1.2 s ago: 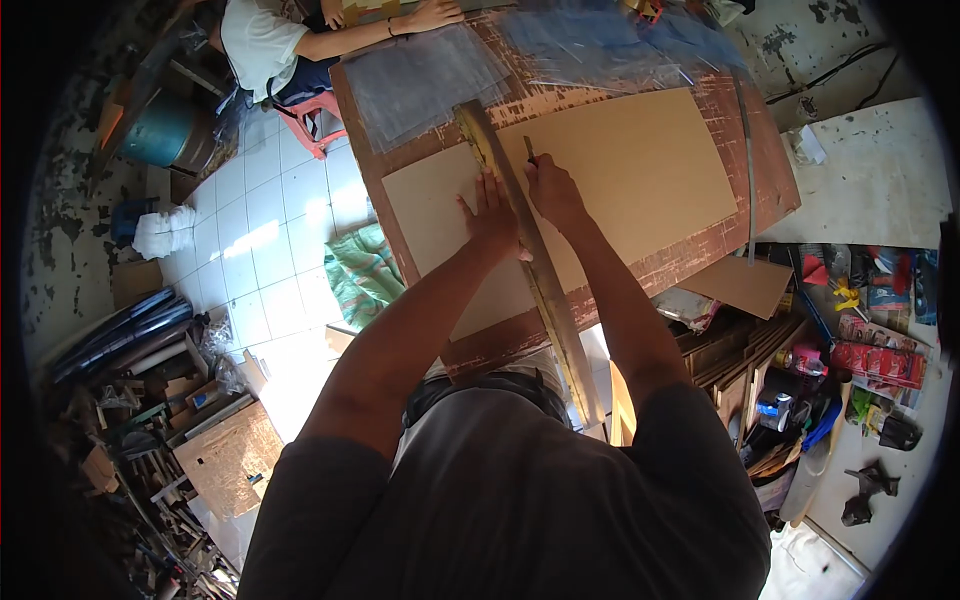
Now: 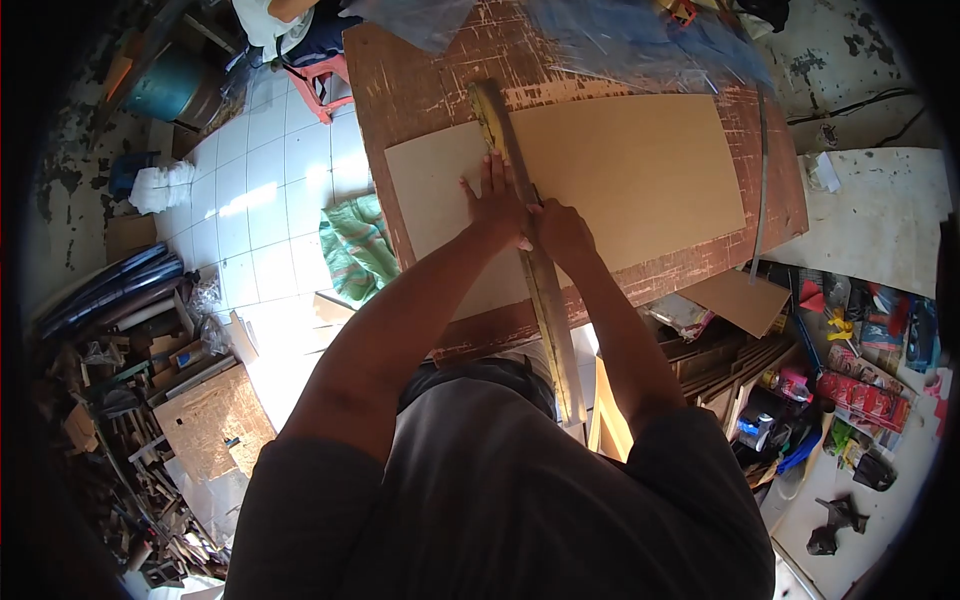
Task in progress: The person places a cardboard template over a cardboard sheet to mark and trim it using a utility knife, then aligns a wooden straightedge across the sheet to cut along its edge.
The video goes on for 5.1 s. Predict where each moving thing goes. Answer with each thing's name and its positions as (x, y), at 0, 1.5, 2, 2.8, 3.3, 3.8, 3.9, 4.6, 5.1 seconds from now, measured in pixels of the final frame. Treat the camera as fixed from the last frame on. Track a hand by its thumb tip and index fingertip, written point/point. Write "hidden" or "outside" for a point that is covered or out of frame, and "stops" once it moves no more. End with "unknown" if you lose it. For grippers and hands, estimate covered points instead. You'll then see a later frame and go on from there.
red and black utility knife: (535, 201) (518, 131) (526, 164) (582, 240) (518, 129) (525, 159) (534, 185) (580, 244) (517, 129)
right hand: (534, 205)/(547, 216) (519, 145)/(530, 143) (529, 175)/(541, 175) (584, 254)/(593, 256) (522, 141)/(534, 140) (526, 170)/(538, 168) (538, 198)/(546, 196) (583, 262)/(591, 261) (522, 142)/(531, 138)

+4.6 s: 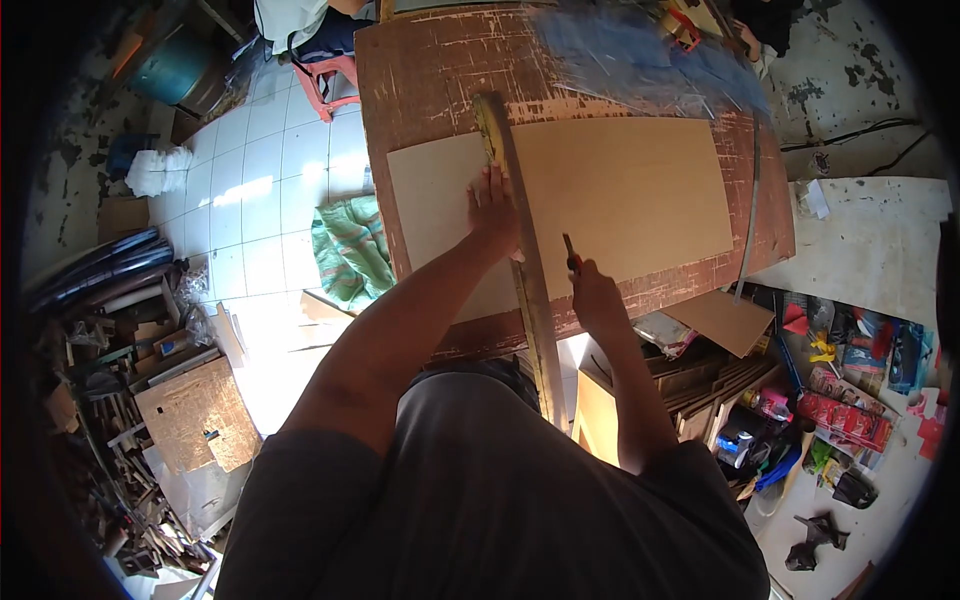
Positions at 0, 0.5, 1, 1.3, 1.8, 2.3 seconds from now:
red and black utility knife: (571, 258) (518, 143) (525, 177) (548, 277) (571, 265) (519, 140)
right hand: (574, 276)/(581, 275) (521, 156)/(531, 152) (525, 186)/(537, 186) (550, 292)/(561, 287) (573, 278)/(581, 279) (518, 149)/(531, 152)

